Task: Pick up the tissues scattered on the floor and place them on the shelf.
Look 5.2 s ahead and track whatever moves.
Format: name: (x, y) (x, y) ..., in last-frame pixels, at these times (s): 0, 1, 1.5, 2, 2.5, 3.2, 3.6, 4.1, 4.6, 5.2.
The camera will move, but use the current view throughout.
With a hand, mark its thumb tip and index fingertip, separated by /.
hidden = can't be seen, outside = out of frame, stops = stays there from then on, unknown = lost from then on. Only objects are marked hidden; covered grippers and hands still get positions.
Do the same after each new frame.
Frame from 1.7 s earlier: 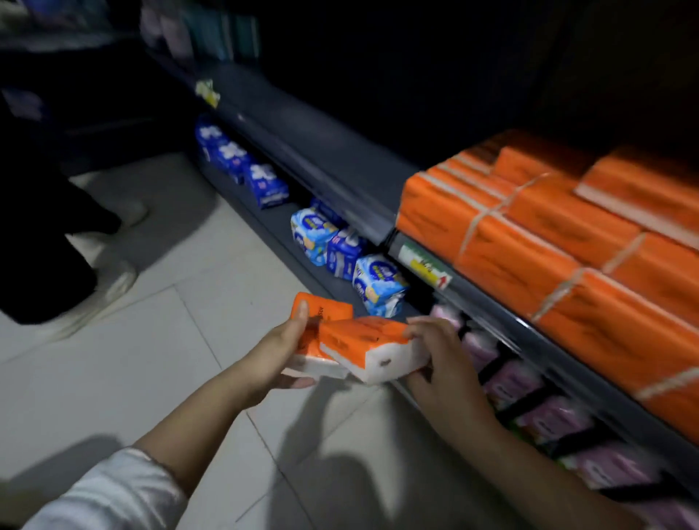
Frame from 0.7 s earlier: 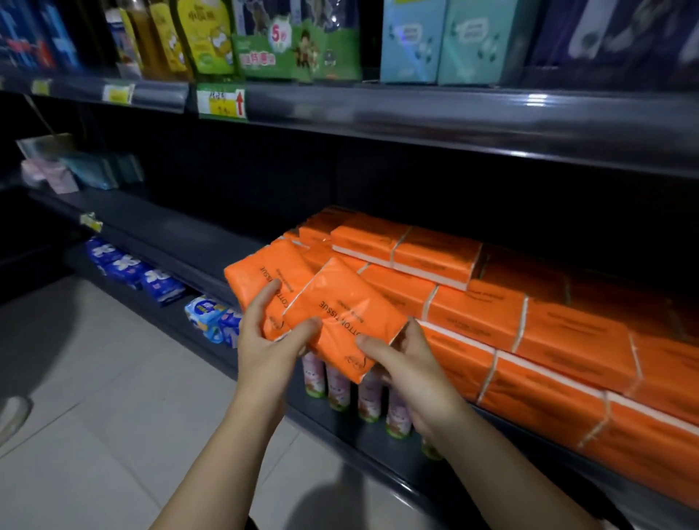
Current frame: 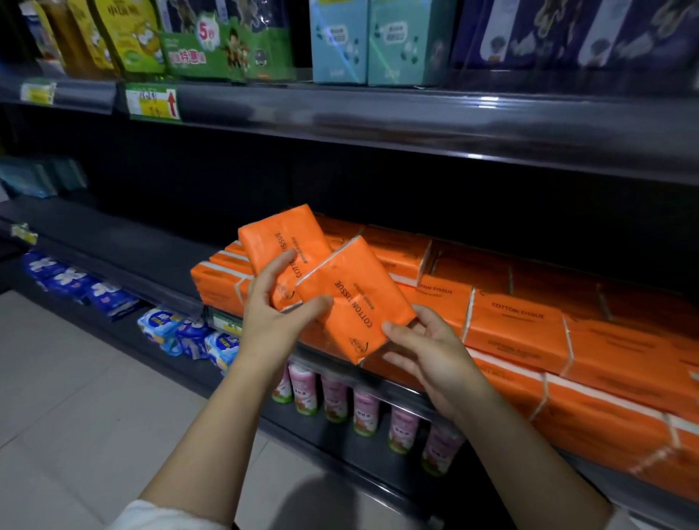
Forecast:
orange cotton tissue pack: (355, 297) (464, 272) (463, 272) (482, 258) stops
orange cotton tissue pack: (286, 251) (344, 275) (379, 311) (388, 320) (447, 313) (417, 308) (536, 277) (602, 285) (591, 275) (586, 284)
left hand: (333, 300)/(301, 249) (342, 292)/(318, 258) (353, 308)/(345, 276) (362, 321)/(354, 293) (398, 318)/(388, 289) (388, 311)/(381, 281) (478, 268)/(466, 239) (480, 296)/(470, 267) (452, 292)/(473, 264) (572, 260)/(521, 222)
right hand: (380, 324)/(385, 305) (500, 258)/(505, 260) (489, 243)/(491, 235) (411, 307)/(419, 287) (469, 310)/(473, 293) (506, 242)/(507, 239) (566, 267)/(560, 240) (634, 275)/(630, 267) (621, 258)/(620, 240) (630, 236)/(610, 209)

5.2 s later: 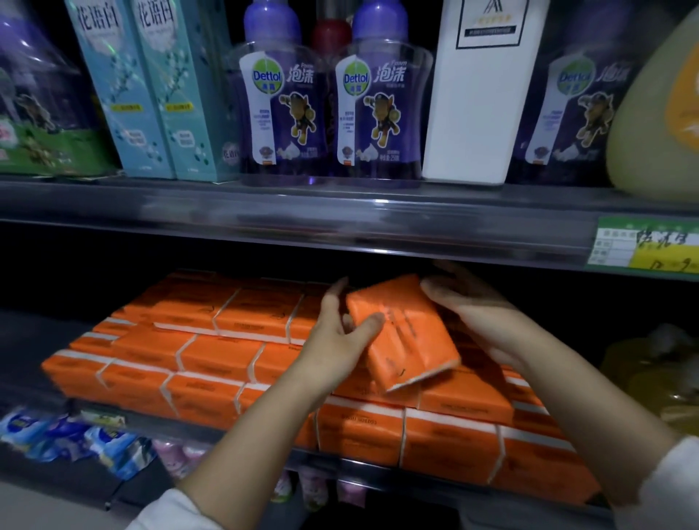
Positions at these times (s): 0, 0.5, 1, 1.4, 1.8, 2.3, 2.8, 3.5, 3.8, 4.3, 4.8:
orange cotton tissue pack: (402, 331) (416, 316) (407, 324) (405, 327) (405, 326) (408, 329) (408, 335) stops
left hand: (390, 311)/(358, 277) (361, 315)/(350, 303) (330, 337)/(328, 306) (328, 336)/(328, 307) (317, 333)/(308, 300) (309, 328)/(302, 303) (327, 357)/(321, 325) (423, 479)/(433, 389) (425, 467)/(430, 388) (431, 448)/(437, 376) (235, 448)/(228, 395)
right hand: (421, 288)/(420, 261) (442, 311)/(442, 304) (429, 313)/(427, 318) (423, 328)/(426, 321) (402, 326)/(426, 281) (411, 351)/(420, 298) (439, 361)/(459, 295) (562, 492)/(576, 386) (556, 494)/(560, 426) (547, 483)/(567, 410) (310, 441)/(308, 369)

